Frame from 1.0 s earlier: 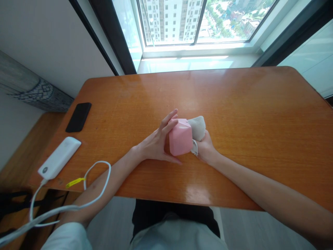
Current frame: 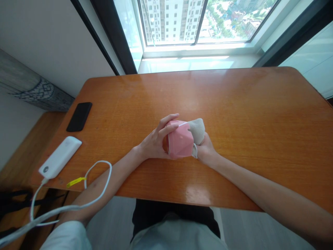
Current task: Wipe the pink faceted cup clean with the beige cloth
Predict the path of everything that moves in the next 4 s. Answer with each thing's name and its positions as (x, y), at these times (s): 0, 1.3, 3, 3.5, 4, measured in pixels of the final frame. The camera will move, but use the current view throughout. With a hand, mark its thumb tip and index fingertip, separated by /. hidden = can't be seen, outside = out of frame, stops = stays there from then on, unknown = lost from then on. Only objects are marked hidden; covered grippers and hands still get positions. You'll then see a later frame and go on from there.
pink faceted cup: (180, 140) (175, 136) (166, 141) (170, 140) (174, 140)
beige cloth: (197, 131) (199, 126) (178, 138) (175, 143) (186, 130)
left hand: (180, 165)/(176, 125) (175, 152)/(183, 119) (177, 151)/(179, 124) (178, 147)/(182, 126) (178, 152)/(182, 126)
right hand: (179, 149)/(178, 133) (191, 138)/(189, 120) (183, 158)/(176, 139) (180, 160)/(170, 148) (189, 147)/(181, 128)

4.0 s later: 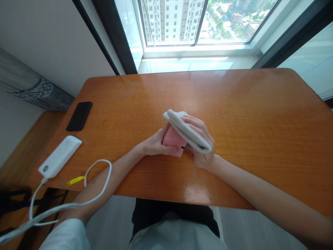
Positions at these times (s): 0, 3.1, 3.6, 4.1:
beige cloth: (186, 130) (175, 144) (177, 141) (181, 136)
right hand: (190, 146)/(182, 128) (179, 160)/(166, 154) (183, 157)/(171, 148) (187, 154)/(177, 137)

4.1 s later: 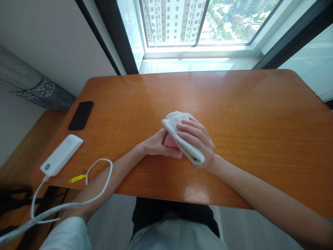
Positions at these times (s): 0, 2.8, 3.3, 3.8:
pink faceted cup: hidden (168, 145) (176, 140) hidden
beige cloth: (182, 135) (178, 136) (187, 128) (176, 142)
right hand: (187, 153)/(177, 136) (185, 155)/(173, 140) (190, 146)/(180, 126) (182, 161)/(168, 149)

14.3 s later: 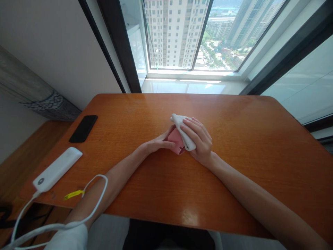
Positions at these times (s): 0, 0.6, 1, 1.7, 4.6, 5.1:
beige cloth: (183, 131) (185, 126) (176, 134) (185, 129) (179, 137) (178, 140)
left hand: (176, 149)/(183, 127) (175, 143)/(183, 130) (177, 146)/(182, 133) (176, 147)/(183, 128) (179, 147)/(182, 130) (178, 150)/(182, 133)
right hand: (183, 141)/(182, 128) (189, 133)/(180, 121) (181, 149)/(175, 135) (187, 138)/(180, 120) (186, 152)/(175, 135) (184, 158)/(171, 143)

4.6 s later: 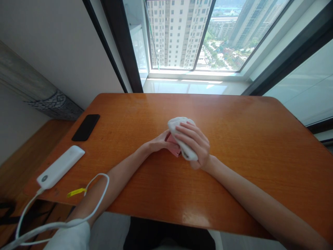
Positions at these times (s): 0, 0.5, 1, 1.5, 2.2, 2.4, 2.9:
beige cloth: (182, 136) (180, 139) (180, 137) (189, 129) (185, 132) (183, 134) (183, 133)
right hand: (189, 151)/(177, 134) (186, 157)/(173, 142) (186, 152)/(175, 137) (192, 139)/(182, 124) (182, 141)/(180, 132) (179, 144)/(177, 136) (184, 143)/(179, 128)

